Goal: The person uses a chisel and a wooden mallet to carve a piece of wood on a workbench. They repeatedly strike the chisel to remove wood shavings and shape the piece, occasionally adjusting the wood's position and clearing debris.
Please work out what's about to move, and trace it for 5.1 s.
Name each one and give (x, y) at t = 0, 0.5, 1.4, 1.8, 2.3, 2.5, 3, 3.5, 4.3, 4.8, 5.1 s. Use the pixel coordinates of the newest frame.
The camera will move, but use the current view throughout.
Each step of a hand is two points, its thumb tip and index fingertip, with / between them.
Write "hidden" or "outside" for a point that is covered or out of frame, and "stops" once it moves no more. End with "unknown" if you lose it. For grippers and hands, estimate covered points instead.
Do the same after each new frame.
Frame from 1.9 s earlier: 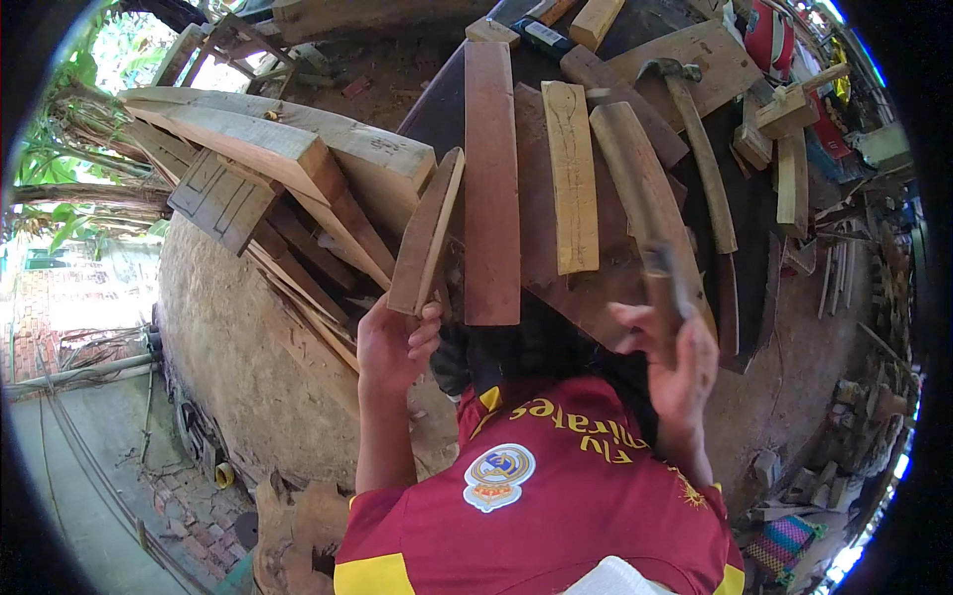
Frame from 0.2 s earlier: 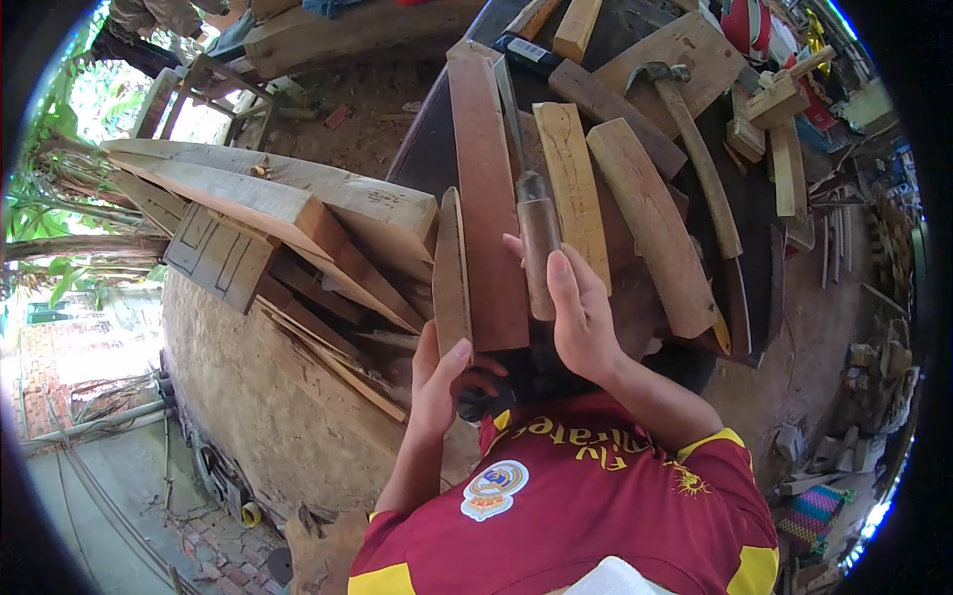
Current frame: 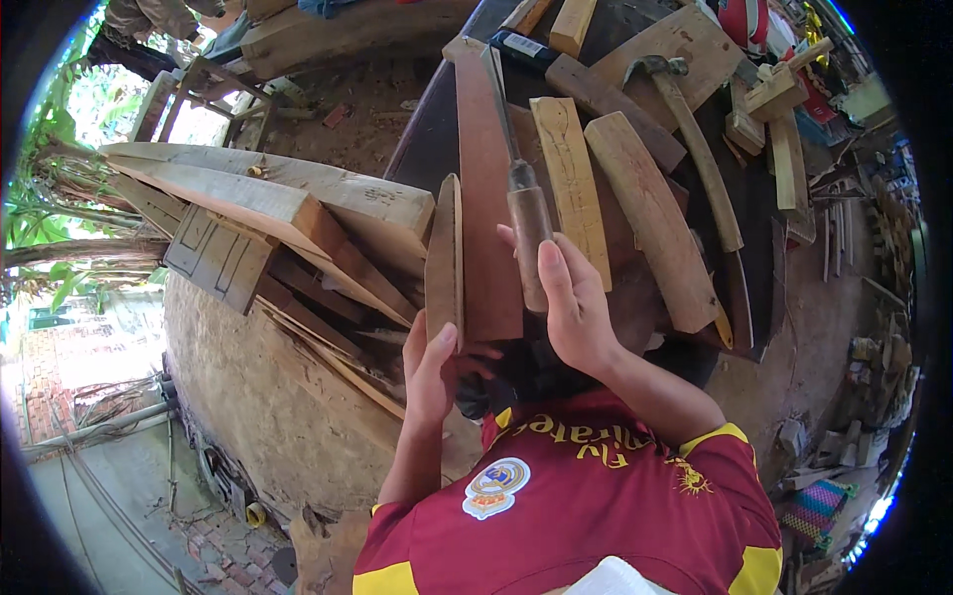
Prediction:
chisel with wooden handle: (523, 181) (578, 176) (779, 303) (764, 298) (757, 295) (754, 295) (760, 303) (781, 290) (648, 297) (648, 300) (651, 308)
yellow wood piece with drawn pattern: (572, 190) (572, 190) (572, 190) (573, 190) (546, 201) (545, 202) (523, 173) (539, 217) stops
left hand: (448, 325)/(458, 302) (437, 318)/(441, 290) (593, 289)/(581, 258) (586, 242)/(556, 193) (558, 264)/(516, 225) (558, 262)/(531, 219) (534, 230)/(531, 193) (614, 348)/(622, 338) (665, 408)/(673, 396) (678, 346)/(682, 319) (687, 326)/(690, 278)
right hand: (545, 245)/(518, 254) (604, 252)/(566, 233) (777, 358)/(773, 335) (768, 351)/(766, 331) (763, 348)/(761, 328) (764, 348)/(761, 326) (767, 356)/(765, 334) (807, 359)/(810, 318) (701, 322)/(734, 263) (709, 329)/(727, 283) (709, 340)/(726, 290)

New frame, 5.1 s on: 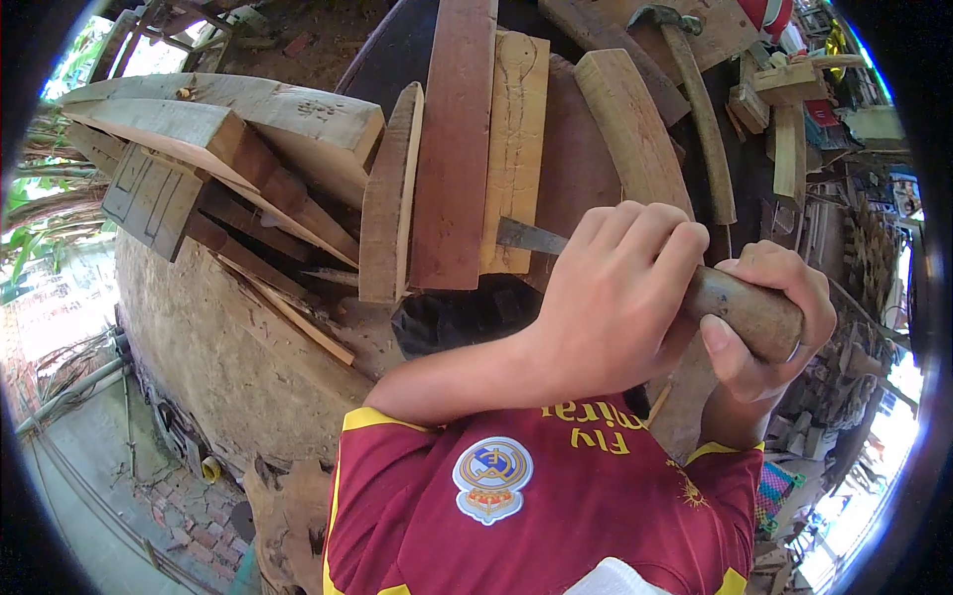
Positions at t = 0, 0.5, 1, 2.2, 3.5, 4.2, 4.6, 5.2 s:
chisel with wooden handle: (643, 275) (643, 274) (650, 269) (643, 259) (626, 223) (530, 383) (395, 339) (417, 356)
thick wooden mallet block: (642, 156) (642, 156) (642, 156) (821, 220) (793, 396) (666, 221) (691, 189) (714, 166)
left hand: (678, 301)/(694, 248) (689, 298)/(671, 275) (691, 297)/(673, 269) (664, 276)/(652, 255) (647, 231)/(631, 221) (515, 399)/(516, 380) (406, 346)/(397, 349) (424, 363)/(418, 372)
right hand: (710, 326)/(736, 271) (708, 323)/(737, 267) (711, 315)/(741, 257) (743, 311)/(782, 246) (757, 397)/(776, 342) (660, 294)/(696, 249) (683, 234)/(717, 196) (698, 205)/(743, 175)

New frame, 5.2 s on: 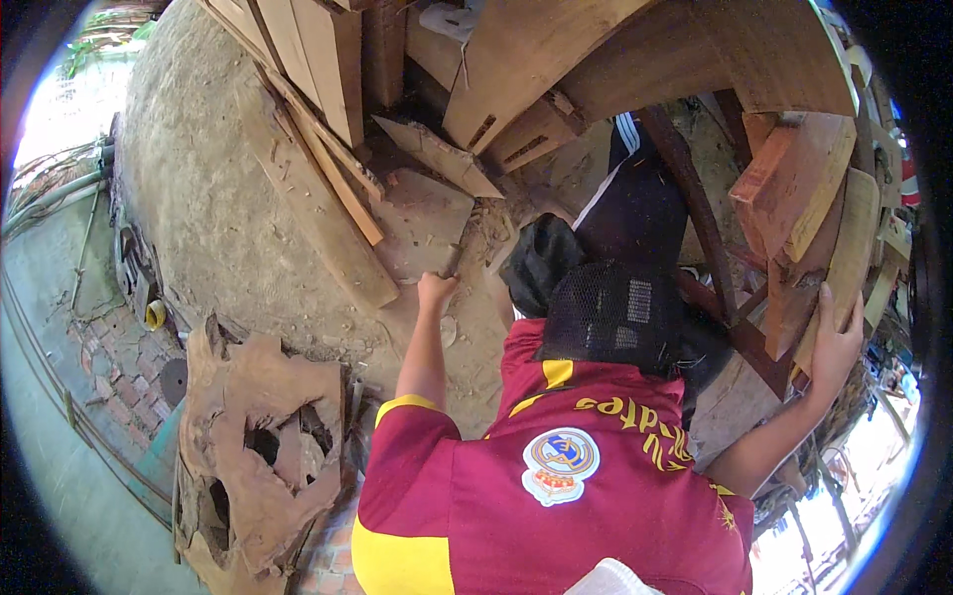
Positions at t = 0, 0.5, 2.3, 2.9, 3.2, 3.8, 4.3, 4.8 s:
chisel with wooden handle: (450, 265) (459, 218) (690, 198) (698, 175) (663, 124) (683, 102) (693, 180) (700, 200)
long reddish-brown plank: (782, 178) (782, 178) (782, 80) (791, 57) (768, 37) (775, 46) stops
thick wooden mallet block: (844, 268) (834, 251) (821, 239) (820, 238) (820, 238) (820, 239) (821, 243) (816, 251)
left hand: (456, 275)/(441, 282) (479, 217)/(461, 225) (699, 208)/(683, 199) (728, 177)/(696, 157) (705, 129)/(660, 101) (713, 106)/(690, 89) (730, 177)/(692, 156) (737, 189)/(710, 148)
right hand: (826, 288)/(853, 288) (810, 285)/(848, 279) (797, 289)/(838, 281) (797, 289)/(836, 280) (797, 291)/(836, 281) (797, 291)/(836, 282) (796, 292)/(835, 280) (824, 294)/(851, 278)

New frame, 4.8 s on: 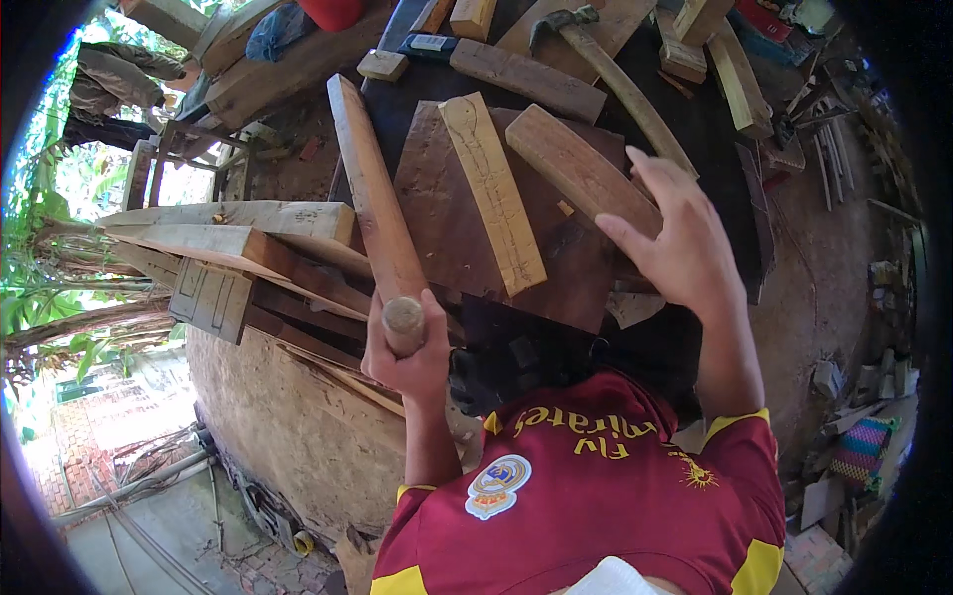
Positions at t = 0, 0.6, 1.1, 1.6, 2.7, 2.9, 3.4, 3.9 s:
chisel with wooden handle: (404, 326) (427, 321) (427, 328) (440, 343) (436, 355) (435, 357) (444, 346) (437, 333)
long reddish-brown plank: (372, 190) (368, 190) (376, 179) (383, 179) (392, 160) (388, 159) (395, 159) (395, 193)
thin orange-brown wood strip: (432, 15) (432, 15) (432, 15) (432, 15) (432, 15) outside outside (276, 176)
small pale wood block: (383, 64) (383, 64) (383, 64) (363, 65) (429, 15) hidden hidden hidden
left hand: (426, 289)/(392, 294) (448, 294)/(400, 276) (451, 298)/(407, 277) (462, 309)/(419, 287) (459, 316)/(421, 289) (459, 316)/(419, 290) (470, 306)/(427, 282) (451, 303)/(418, 284)
right hand: (613, 216)/(642, 153) (551, 100)/(549, 60) (429, 62)/(426, 39) (415, 58)/(393, 43) outside (424, 21)/(448, 2) outside (346, 197)/(385, 119)

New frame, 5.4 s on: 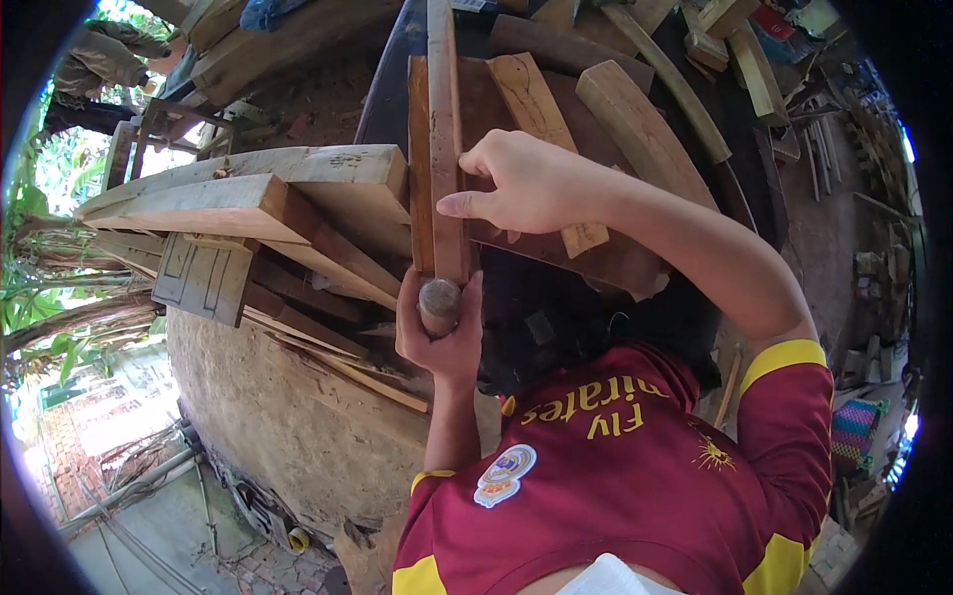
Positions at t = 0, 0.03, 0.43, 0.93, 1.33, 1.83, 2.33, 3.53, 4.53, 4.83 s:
chisel with wooden handle: (439, 308) (438, 308) (430, 313) (420, 333) (450, 356) (586, 362) (638, 245) (630, 199) (624, 175) (614, 177)
yellow wood piece with drawn pattern: (545, 137) (545, 137) (545, 137) (557, 191) (557, 172) (491, 143) (489, 134) stops
thick wooden mallet block: (645, 146) (645, 146) (645, 146) (645, 146) (645, 146) (645, 146) (651, 150) (654, 131) (837, 261) (830, 250)
left hand: (473, 277)/(413, 268) (473, 277)/(413, 268) (470, 281)/(404, 275) (464, 296)/(391, 291) (478, 301)/(438, 301) (617, 324)/(592, 345) (669, 255)/(667, 234) (661, 208)/(645, 190) (658, 184)/(642, 168) (650, 185)/(638, 168)
right hand: (451, 205)/(472, 196) (453, 205)/(474, 196) (579, 166)/(586, 129) (613, 269)/(615, 224) (570, 260)/(584, 211) (526, 230)/(516, 179) (688, 215)/(707, 173) (693, 221)/(710, 167) (758, 242)/(798, 215) (758, 242)/(786, 223)

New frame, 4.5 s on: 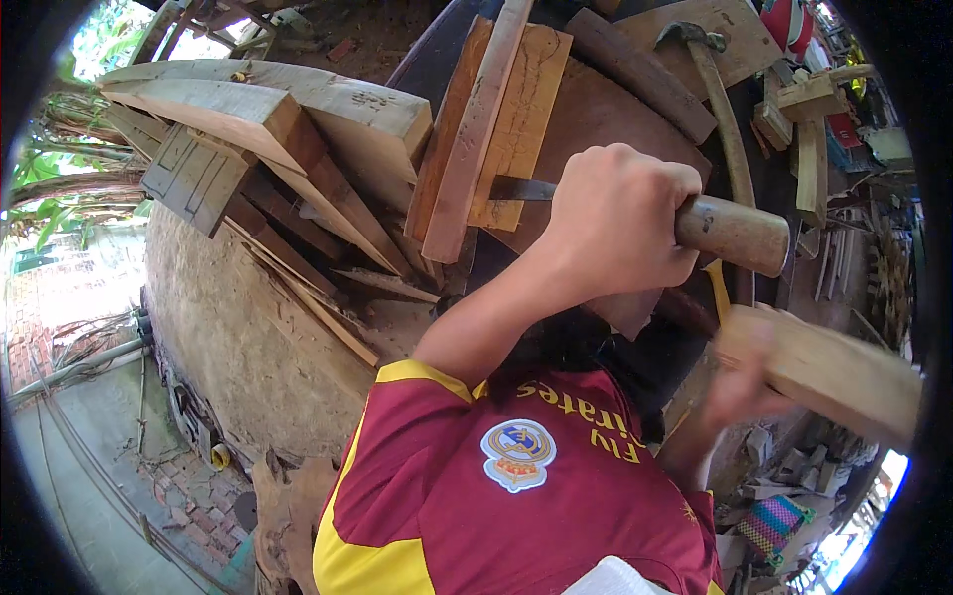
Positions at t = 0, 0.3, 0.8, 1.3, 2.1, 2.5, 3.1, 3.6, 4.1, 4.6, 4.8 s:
chisel with wooden handle: (648, 213) (637, 210) (633, 215) (610, 250) (648, 213) (642, 343) (432, 245) (397, 339) (304, 362) (506, 37) (486, 35)
long reddish-brown plank: (474, 128) (474, 128) (474, 128) (474, 128) (474, 128) (474, 128) (459, 106) (449, 148) (573, 173) stops
thick wooden mallet block: (819, 375) (817, 362) (788, 375) (686, 196) (601, 132) (607, 158) (597, 158) (598, 197) (593, 187) (602, 195) (606, 197)
thin orange-brown wood strip: (445, 128) (445, 128) (445, 128) (445, 128) (445, 128) (445, 128) (445, 128) (417, 179) (537, 198) stops
left hand: (678, 234)/(669, 213) (670, 232)/(664, 211) (654, 231)/(650, 211) (623, 269)/(631, 245) (675, 235)/(674, 213) (669, 321)/(654, 315) (498, 233)/(473, 234) (451, 307)/(414, 293) (346, 231)/(361, 236) (611, 45)/(570, 65) (596, 44)/(562, 62)
right hand: (751, 324)/(799, 315) (752, 324)/(785, 317) (714, 324)/(751, 315) (671, 300)/(711, 225) (648, 250)/(649, 152) (649, 249)/(640, 155) (655, 254)/(644, 158) (640, 293)/(647, 194) (631, 285)/(641, 190) (640, 298)/(647, 200) (642, 298)/(651, 200)

